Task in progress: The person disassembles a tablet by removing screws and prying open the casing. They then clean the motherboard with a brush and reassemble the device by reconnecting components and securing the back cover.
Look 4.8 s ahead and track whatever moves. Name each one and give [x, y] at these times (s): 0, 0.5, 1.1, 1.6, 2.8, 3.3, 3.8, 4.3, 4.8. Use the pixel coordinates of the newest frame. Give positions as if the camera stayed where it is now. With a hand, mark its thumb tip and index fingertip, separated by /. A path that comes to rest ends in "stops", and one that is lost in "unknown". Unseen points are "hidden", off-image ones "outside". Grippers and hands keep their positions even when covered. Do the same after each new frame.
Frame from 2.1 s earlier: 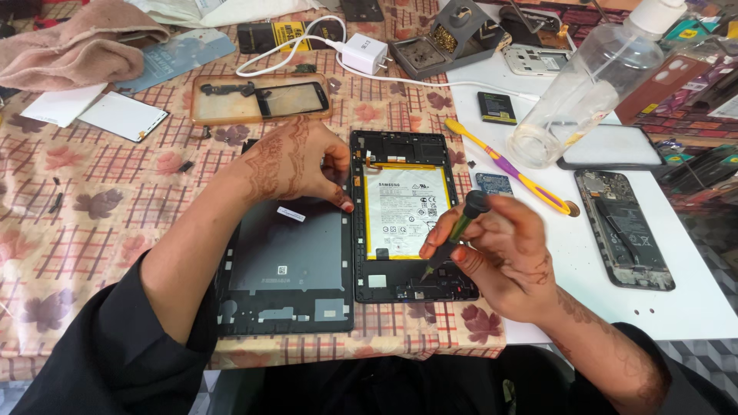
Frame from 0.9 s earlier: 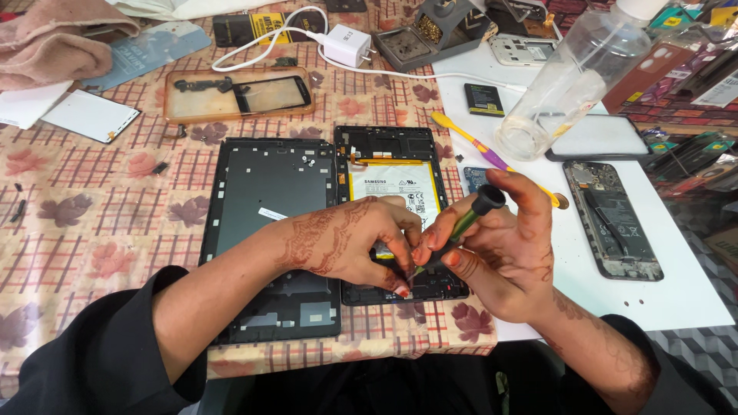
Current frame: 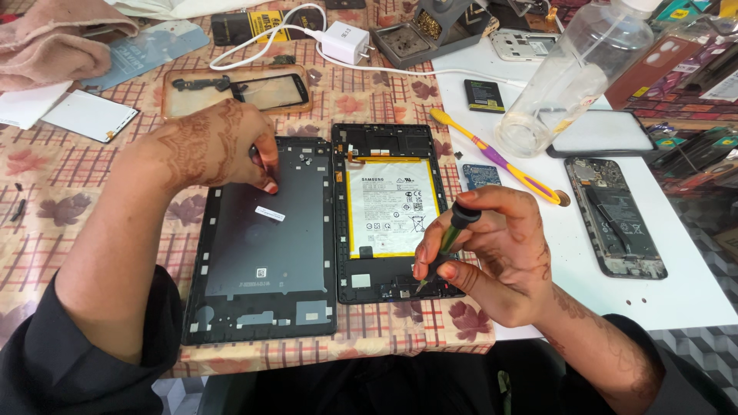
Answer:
black and green precision screwdriver: [444, 247] [444, 263] [440, 259] [437, 248] [435, 251] [429, 250] [427, 243] [434, 248] [441, 225]
left hand: [271, 193]/[267, 170] [258, 198]/[258, 178] [298, 186]/[295, 167] [343, 231]/[353, 206] [359, 267]/[362, 237] [352, 267]/[355, 237] [355, 268]/[359, 238] [360, 272]/[363, 245] [367, 291]/[384, 265]
right hand: [440, 274]/[465, 201] [443, 301]/[471, 237] [435, 278]/[456, 224] [442, 265]/[454, 204] [439, 284]/[454, 221] [423, 282]/[446, 216] [432, 263]/[446, 197] [438, 257]/[452, 211] [440, 244]/[490, 185]

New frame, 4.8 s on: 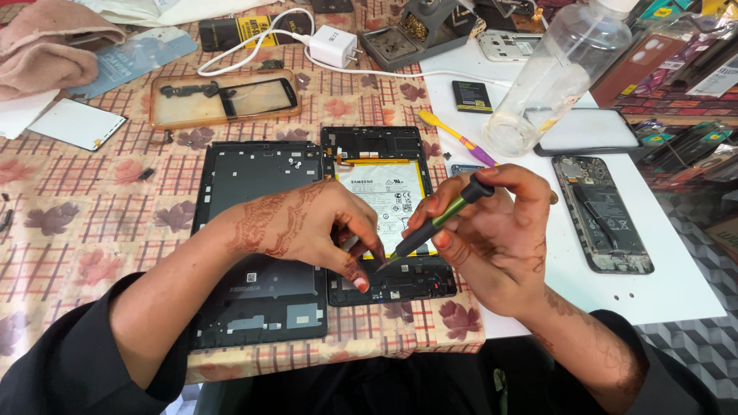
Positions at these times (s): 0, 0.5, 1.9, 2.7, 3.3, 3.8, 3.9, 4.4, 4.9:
black and green precision screwdriver: [435, 225] [425, 242] [422, 252] [418, 246] [420, 255] [421, 243] [423, 247] [417, 238] [418, 248]
left hand: [363, 293]/[380, 267] [340, 237]/[352, 230] [266, 190]/[265, 175] [331, 221]/[317, 202] [339, 249]/[330, 216] [346, 256]/[333, 223] stops
right hand: [435, 244]/[482, 184] [432, 258]/[467, 191] [427, 278]/[442, 229] [423, 283]/[439, 212] [415, 284]/[437, 221] [431, 266]/[452, 190] [425, 280]/[440, 197] [430, 268]/[440, 187] [415, 291]/[440, 211]

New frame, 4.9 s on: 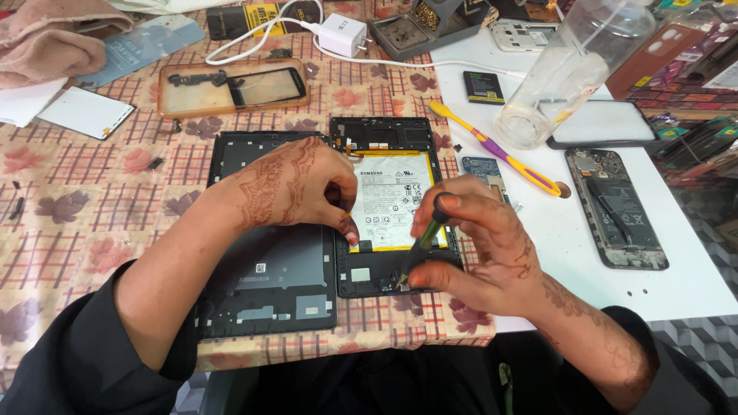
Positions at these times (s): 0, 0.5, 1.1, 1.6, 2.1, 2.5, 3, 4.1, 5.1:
black and green precision screwdriver: [424, 242] [429, 236] [445, 226] [461, 203] [414, 240] [409, 246] [406, 248] [368, 242] [366, 239]
left hand: [352, 245]/[336, 214] [359, 265]/[365, 245] [370, 268]/[366, 250] [323, 216]/[320, 198] [295, 219]/[273, 195] [328, 175]/[334, 133] [316, 165]/[325, 124] [352, 172]/[341, 144] [352, 173]/[340, 150]
right hand: [420, 284]/[447, 204] [434, 253]/[458, 192] [436, 243]/[497, 201] [457, 222]/[534, 171] [425, 254]/[480, 211] [423, 262]/[469, 217] [414, 264]/[458, 218] [373, 270]/[389, 206] [369, 267]/[370, 209]

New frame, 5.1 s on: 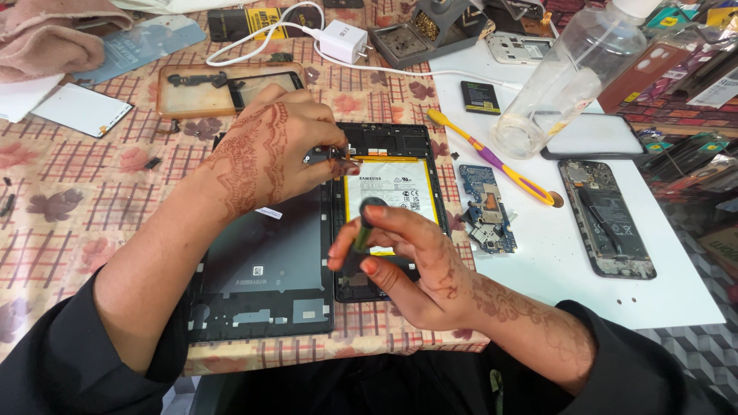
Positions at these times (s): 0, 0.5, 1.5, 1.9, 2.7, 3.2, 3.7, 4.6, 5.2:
black and green precision screwdriver: [360, 243] [349, 234] [357, 241] [354, 238] [354, 239] [357, 238] [355, 235] [345, 240] [354, 236]
left hand: [347, 177]/[336, 154] [331, 173]/[332, 149] [329, 169]/[330, 144] [326, 167]/[329, 144] [330, 169]/[329, 146] [330, 169]/[332, 147] [332, 169]/[332, 147] [339, 174]/[332, 154] [308, 273]/[329, 254]
right hand: [362, 271]/[365, 213] [354, 262]/[350, 202] [352, 286]/[362, 218] [351, 275]/[360, 211] [352, 273]/[360, 211] [357, 267]/[360, 211] [363, 257]/[363, 199] [353, 276]/[352, 203] [357, 271]/[368, 200]

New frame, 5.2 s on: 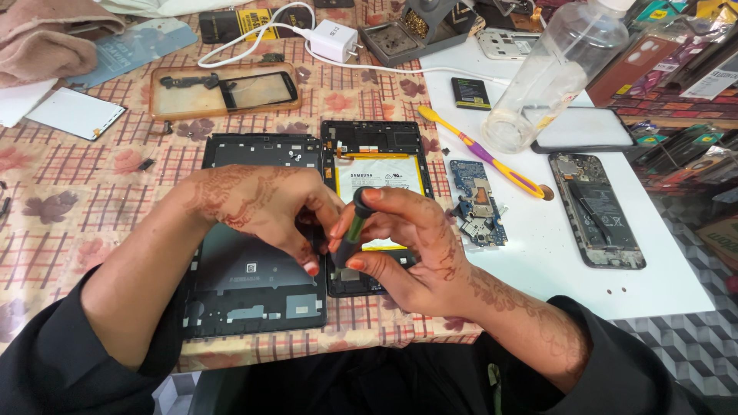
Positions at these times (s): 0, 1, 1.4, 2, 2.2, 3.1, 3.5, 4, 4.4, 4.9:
black and green precision screwdriver: [351, 234] [402, 186] [384, 193] [362, 209] [358, 216] [393, 198] [402, 206] [444, 234] [451, 255] [450, 250]
left hand: [306, 273]/[327, 253] [273, 212]/[270, 198] [239, 194]/[223, 185] [336, 257]/[283, 252] [327, 271]/[282, 265] [325, 273]/[285, 269] [326, 272]/[285, 268] [327, 273]/[286, 270] [327, 275]/[286, 271] [327, 271]/[290, 266]
right hand: [354, 269]/[364, 199] [383, 217]/[448, 154] [371, 217]/[402, 140] [357, 240]/[384, 152] [351, 249]/[366, 160] [381, 214]/[390, 131] [396, 215]/[412, 137] [439, 245]/[467, 219] [444, 278]/[452, 252] [446, 278]/[435, 252]

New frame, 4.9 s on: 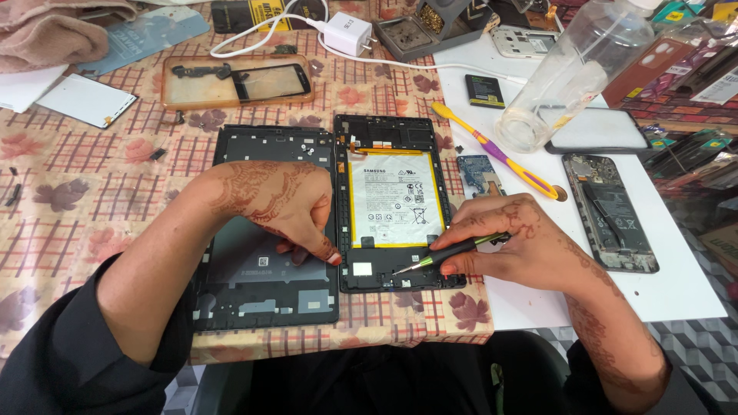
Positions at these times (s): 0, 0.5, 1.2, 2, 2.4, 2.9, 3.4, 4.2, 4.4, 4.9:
black and green precision screwdriver: [454, 249] [468, 191] [456, 211] [449, 212] [544, 162] [472, 185] [436, 248] [427, 250] [435, 246] [443, 248]
black plastic charging-board cover: [401, 269] [401, 269] [398, 269] [392, 243] [476, 138] [462, 169] stops
left hand: [331, 267]/[293, 260] [342, 295]/[322, 249] [341, 297]/[321, 257] [350, 252]/[315, 229] [362, 292]/[375, 264] [355, 294]/[373, 266] [357, 296]/[372, 269] [358, 296]/[360, 266] [361, 299]/[378, 284] [353, 278]/[341, 247]
right hand: [449, 277]/[439, 251] [470, 193]/[465, 184] [447, 306]/[431, 215] [433, 254]/[436, 229] [506, 161]/[522, 175] [444, 204]/[473, 197] [417, 284]/[415, 253] [417, 266]/[413, 243] [421, 263]/[419, 244] [423, 261]/[420, 243]

